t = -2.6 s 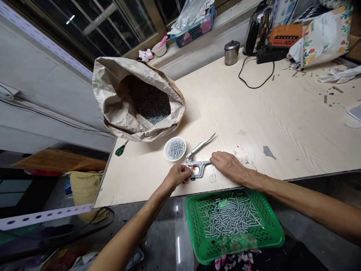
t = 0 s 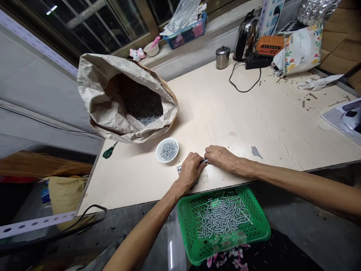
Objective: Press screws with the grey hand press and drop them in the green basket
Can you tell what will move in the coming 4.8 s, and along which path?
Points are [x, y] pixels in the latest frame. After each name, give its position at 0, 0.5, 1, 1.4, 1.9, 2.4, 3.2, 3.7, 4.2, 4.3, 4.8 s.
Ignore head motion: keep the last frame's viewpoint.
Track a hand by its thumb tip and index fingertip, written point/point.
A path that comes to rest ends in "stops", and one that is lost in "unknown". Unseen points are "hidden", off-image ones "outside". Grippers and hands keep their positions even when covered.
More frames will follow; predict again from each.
grey metal hand press: [202, 162] [192, 170] [199, 160] [201, 156] [197, 162] [198, 161] [195, 166] [196, 166] [196, 167] stops
small silver screw: [185, 180] [185, 179] [194, 174] hidden hidden hidden hidden hidden hidden hidden hidden
small silver screw: hidden hidden hidden hidden hidden hidden [189, 173] [190, 176] [190, 179] stops
left hand: [206, 162]/[205, 164] [180, 176]/[180, 180] [191, 179]/[193, 175] [198, 196]/[202, 190] [167, 147]/[166, 150] [164, 144]/[165, 145] [190, 172]/[189, 176] [192, 175]/[189, 181] [195, 179]/[189, 183] stops
right hand: [206, 158]/[209, 162] [205, 167]/[206, 167] [213, 156]/[212, 158] [214, 155]/[213, 157] [212, 158]/[210, 162] [212, 158]/[211, 161] [211, 162]/[212, 167] [211, 162]/[213, 167] [211, 163]/[214, 169] [210, 163]/[213, 169] [209, 173]/[204, 157]

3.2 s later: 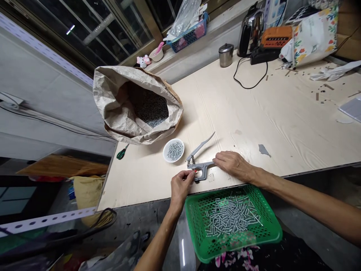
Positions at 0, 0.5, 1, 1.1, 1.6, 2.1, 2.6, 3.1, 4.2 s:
grey metal hand press: [201, 165] [202, 165] [202, 166] [203, 167] [204, 167] [203, 167] [209, 162] [212, 160] [199, 168]
small silver screw: [195, 172] [197, 174] [196, 178] [197, 179] [198, 179] [197, 180] hidden hidden hidden
left hand: [196, 171]/[196, 175] [198, 174]/[196, 179] [202, 178]/[196, 182] [202, 178]/[196, 181] [203, 179]/[196, 183] [199, 178]/[195, 186] [214, 167]/[212, 149] [215, 162]/[213, 159] [178, 167]/[180, 165]
right hand: [217, 161]/[218, 166] [217, 161]/[219, 166] [216, 162]/[220, 168] [216, 162]/[219, 168] [215, 172]/[209, 156] [217, 167]/[206, 151] [220, 167]/[214, 155] [216, 161]/[215, 158] [212, 165]/[213, 168]

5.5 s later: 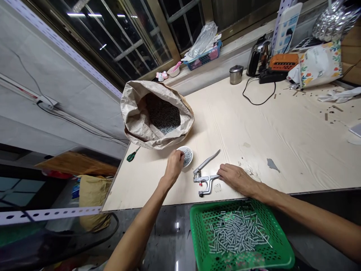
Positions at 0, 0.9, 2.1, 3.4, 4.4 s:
grey metal hand press: [207, 177] [206, 179] [207, 179] [213, 172] [202, 175]
left hand: [183, 156]/[185, 155] [202, 187]/[199, 191] [207, 191]/[198, 199] [216, 173]/[216, 171] [194, 187]/[193, 192]
right hand: [220, 174]/[221, 177] [222, 176]/[222, 180] [219, 186]/[212, 165] [219, 171]/[219, 168] [218, 170]/[218, 173]

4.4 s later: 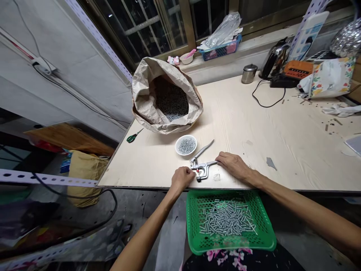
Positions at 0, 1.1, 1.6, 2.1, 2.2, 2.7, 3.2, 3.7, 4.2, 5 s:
grey metal hand press: [203, 164] [209, 155] [210, 154] [210, 156] [210, 156] [209, 156] [209, 159] [210, 161] [210, 162] [213, 161]
small silver screw: hidden hidden hidden [199, 157] [200, 159] [203, 162] [204, 165] [206, 168] [206, 170] hidden
left hand: [193, 174]/[192, 178] [184, 148]/[184, 149] [184, 147]/[184, 149] [198, 158]/[197, 158] [200, 161]/[199, 161] [203, 162]/[202, 165] [205, 165]/[201, 172] [210, 171]/[199, 174] [210, 171]/[201, 175] [212, 166]/[209, 163]
right hand: [219, 161]/[218, 164] [226, 155]/[224, 158] [226, 155]/[224, 158] [228, 156]/[226, 161] [229, 156]/[227, 161] [228, 156]/[226, 161] [226, 158]/[226, 162] [229, 158]/[227, 163] [226, 162]/[226, 161] [224, 164]/[221, 153]

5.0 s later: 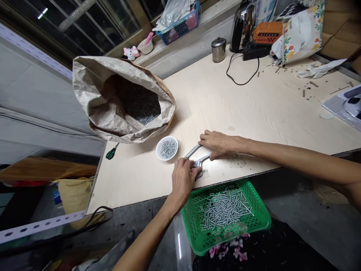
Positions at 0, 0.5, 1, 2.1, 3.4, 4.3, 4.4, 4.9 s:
grey metal hand press: [198, 160] [204, 153] [193, 166] [193, 161] stops
left hand: [198, 166]/[194, 162] [205, 155]/[205, 154] [180, 161]/[182, 160] [167, 154]/[169, 157] [187, 169]/[189, 168] [194, 171]/[188, 177] [195, 172]/[188, 178] [195, 173]/[188, 180]
right hand: [211, 159]/[205, 148] [210, 153]/[211, 151] [209, 161]/[207, 157] [208, 154]/[209, 159] [209, 155]/[209, 160] [209, 156]/[209, 161] [208, 157]/[208, 161] [210, 164]/[197, 144]

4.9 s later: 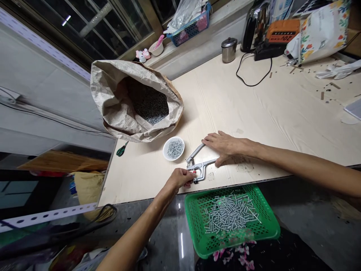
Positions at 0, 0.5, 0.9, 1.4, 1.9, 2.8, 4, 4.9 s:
grey metal hand press: [200, 163] [205, 159] [209, 155] [199, 164] stops
left hand: [201, 174]/[193, 181] [207, 166]/[204, 158] [212, 156]/[210, 156] [186, 163]/[185, 168] [193, 172]/[189, 179] [194, 189]/[195, 191] [171, 147]/[173, 149] [188, 172]/[188, 173]
right hand: [216, 166]/[203, 145] [215, 163]/[210, 154] [212, 153]/[215, 154] [213, 166]/[212, 159] [209, 160]/[211, 162] stops

